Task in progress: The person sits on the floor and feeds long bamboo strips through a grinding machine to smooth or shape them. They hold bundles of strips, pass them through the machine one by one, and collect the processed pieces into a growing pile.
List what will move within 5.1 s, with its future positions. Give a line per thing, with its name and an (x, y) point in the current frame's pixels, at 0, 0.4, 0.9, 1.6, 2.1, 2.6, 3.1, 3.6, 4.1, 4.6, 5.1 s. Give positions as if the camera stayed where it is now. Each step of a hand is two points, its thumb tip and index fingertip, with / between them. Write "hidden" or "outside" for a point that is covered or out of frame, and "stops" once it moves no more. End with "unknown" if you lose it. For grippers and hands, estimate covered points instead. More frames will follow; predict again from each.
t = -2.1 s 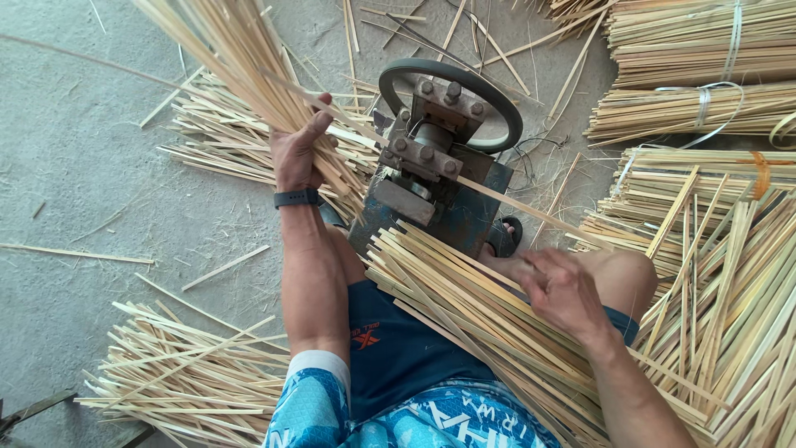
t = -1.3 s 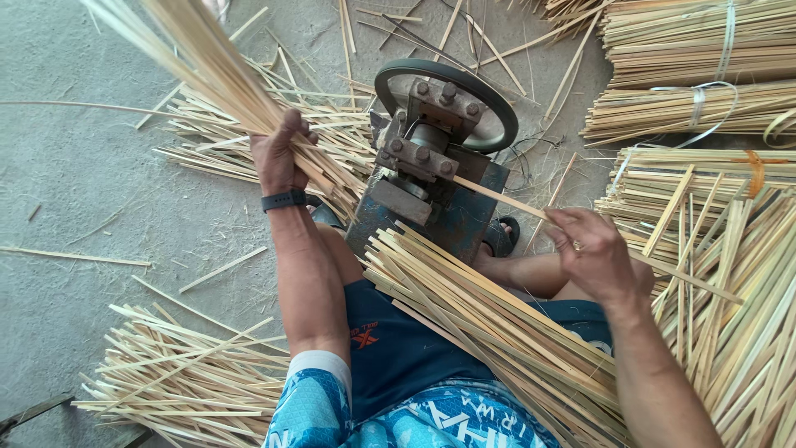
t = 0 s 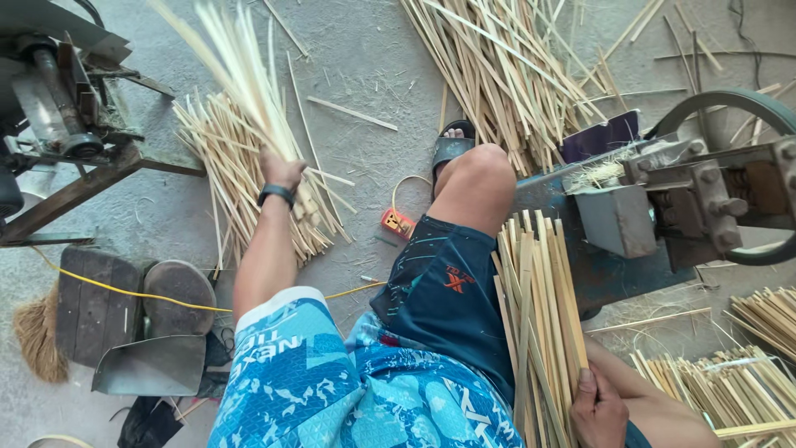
bundle of pale bamboo strips: (255, 100) (253, 157) hidden hidden hidden hidden hidden hidden hidden hidden hidden
large bundle of long bamboo strips: (545, 342) (539, 352) (577, 388) (625, 416) stops
bamboo strip: hidden hidden hidden hidden (737, 426) (635, 119) outside hidden hidden hidden hidden
bamboo strip: hidden hidden hidden hidden hidden hidden outside (689, 261) (636, 34) hidden hidden
bamboo strip: hidden hidden hidden hidden hidden hidden hidden hidden outside (686, 267) (630, 26)
left hand: (305, 157)/(275, 138) (322, 159)/(264, 131) (565, 365)/(557, 364) (573, 329)/(553, 335) (570, 263)/(538, 254) (642, 88)/(639, 74) (587, 26)/(607, 21) (652, 76)/(643, 79) (633, 49)/(644, 58) (643, 62)/(634, 66) (634, 55)/(637, 67)
right hand: (585, 371)/(588, 360) (587, 381)/(593, 376) (536, 406)/(599, 343) (622, 402)/(641, 401) (706, 398)/(728, 395) (628, 395)/(637, 394) outside (687, 365)/(698, 361) outside/(741, 446) (679, 355)/(690, 355) outside

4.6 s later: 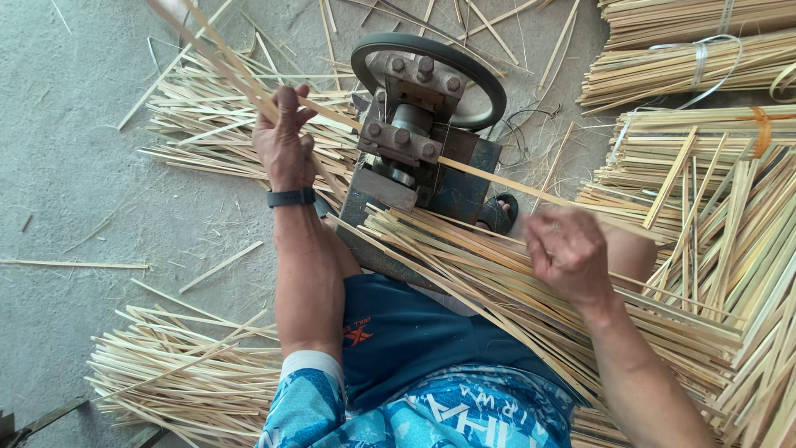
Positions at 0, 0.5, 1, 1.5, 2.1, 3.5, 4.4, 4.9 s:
small bunch of bamboo strips: (249, 85) (247, 78) (242, 87) (251, 83) (245, 89) (261, 83) (211, 96) (253, 81)
bamboo strip: (466, 168) (247, 81) hidden hidden hidden hidden hidden hidden
bamboo strip: hidden (632, 233) (582, 209) (256, 74) hidden hidden hidden hidden
bamboo strip: hidden hidden hidden (606, 273) (585, 218) hidden hidden hidden
bamboo strip: hidden hidden hidden hidden hidden hidden (588, 249) (569, 209)
left hand: (280, 93)/(288, 92) (271, 93)/(289, 92) (278, 94)/(283, 93) (275, 83)/(290, 86) (272, 93)/(287, 93) (296, 88)/(315, 97) (232, 94)/(252, 86) (301, 96)/(298, 87)
right hand: (523, 226)/(527, 219) (630, 240)/(634, 233) (546, 212)/(549, 200) (544, 264)/(548, 257) (543, 219)/(548, 207) (542, 264)/(542, 260) (605, 255)/(602, 248) (548, 220)/(551, 203)

